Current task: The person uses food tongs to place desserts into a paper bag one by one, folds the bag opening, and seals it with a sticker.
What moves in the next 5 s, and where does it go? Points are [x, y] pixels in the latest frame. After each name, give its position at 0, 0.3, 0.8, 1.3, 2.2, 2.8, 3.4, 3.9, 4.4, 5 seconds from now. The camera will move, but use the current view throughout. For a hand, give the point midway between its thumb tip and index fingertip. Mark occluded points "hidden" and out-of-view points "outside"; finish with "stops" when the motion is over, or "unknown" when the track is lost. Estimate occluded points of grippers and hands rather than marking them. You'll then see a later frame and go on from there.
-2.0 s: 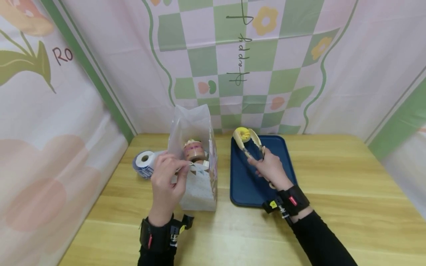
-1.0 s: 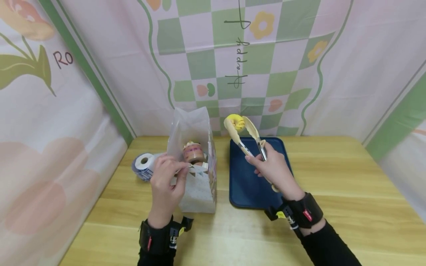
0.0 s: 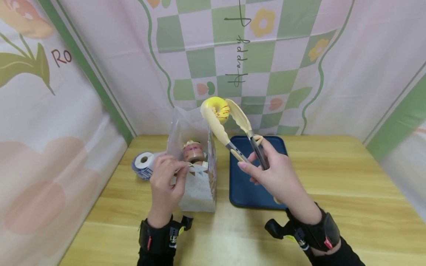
yellow glazed donut: [217, 110] [206, 113] [194, 120] [187, 154] stops
cream-tipped metal food tongs: [248, 151] [242, 157] [232, 161] [243, 161] [300, 156] [318, 151] [323, 154] [319, 160] [317, 166] [315, 170]
right hand: [251, 156] [244, 159] [235, 161] [248, 163] [294, 153] [318, 147] [322, 154] [322, 161] [320, 168] [323, 171]

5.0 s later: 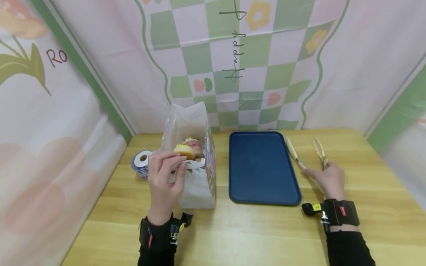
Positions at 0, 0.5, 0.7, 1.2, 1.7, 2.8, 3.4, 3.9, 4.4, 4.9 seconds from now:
left hand: [191, 161] [188, 160] [187, 164] [197, 176] [205, 176] [169, 163] [162, 150] [163, 150] [160, 153] [167, 154]
right hand: [323, 166] [323, 149] [293, 135] [224, 117] [212, 114] [225, 134] [228, 146] [223, 129] [221, 128] [218, 136]

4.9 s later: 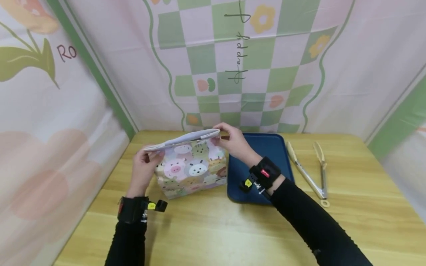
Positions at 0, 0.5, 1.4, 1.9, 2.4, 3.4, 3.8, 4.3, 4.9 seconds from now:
roll of blue and white stickers: [140, 158] [140, 158] [140, 158] [143, 166] [141, 164] [140, 187] [150, 218] [178, 221] [184, 221]
left hand: [167, 150] [169, 155] [174, 161] [151, 157] [150, 162] [146, 193] [161, 222] [191, 225] [196, 227]
right hand: [218, 135] [217, 142] [219, 148] [225, 143] [235, 156] [210, 201] [188, 225] [188, 217] [193, 215]

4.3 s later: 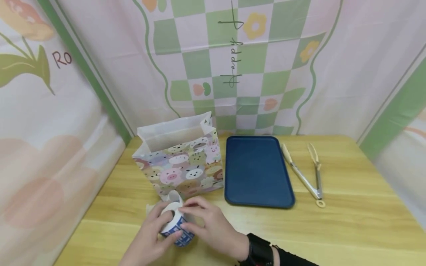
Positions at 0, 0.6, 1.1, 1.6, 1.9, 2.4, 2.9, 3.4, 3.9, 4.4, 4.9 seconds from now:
animal-print paper bag: [182, 160] [182, 160] [182, 160] [182, 160] [182, 160] [182, 160] [182, 160] [182, 160] [182, 160] [186, 164] [187, 170]
roll of blue and white stickers: [176, 224] [183, 224] [182, 222] [186, 222] [187, 221] [179, 218] [145, 206] [136, 183] [135, 188] stops
blue rectangular sticker: hidden hidden hidden hidden hidden [190, 218] [203, 196] [229, 140] [228, 102] [228, 103] [207, 126]
left hand: [190, 228] [194, 230] [195, 224] [196, 223] [197, 224] [185, 220] [150, 202] [141, 183] [142, 151] [152, 146] [164, 158]
right hand: [186, 220] [191, 218] [192, 214] [194, 214] [195, 214] [196, 218] [215, 197] [245, 134] [228, 121] [227, 122] [218, 133]

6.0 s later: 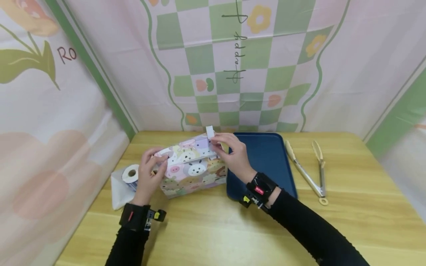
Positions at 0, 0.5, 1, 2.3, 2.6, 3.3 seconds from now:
blue rectangular sticker: [210, 133] [194, 159] [190, 165] stops
right hand: [218, 144] [203, 152] [194, 155] [191, 148] [192, 157] unknown

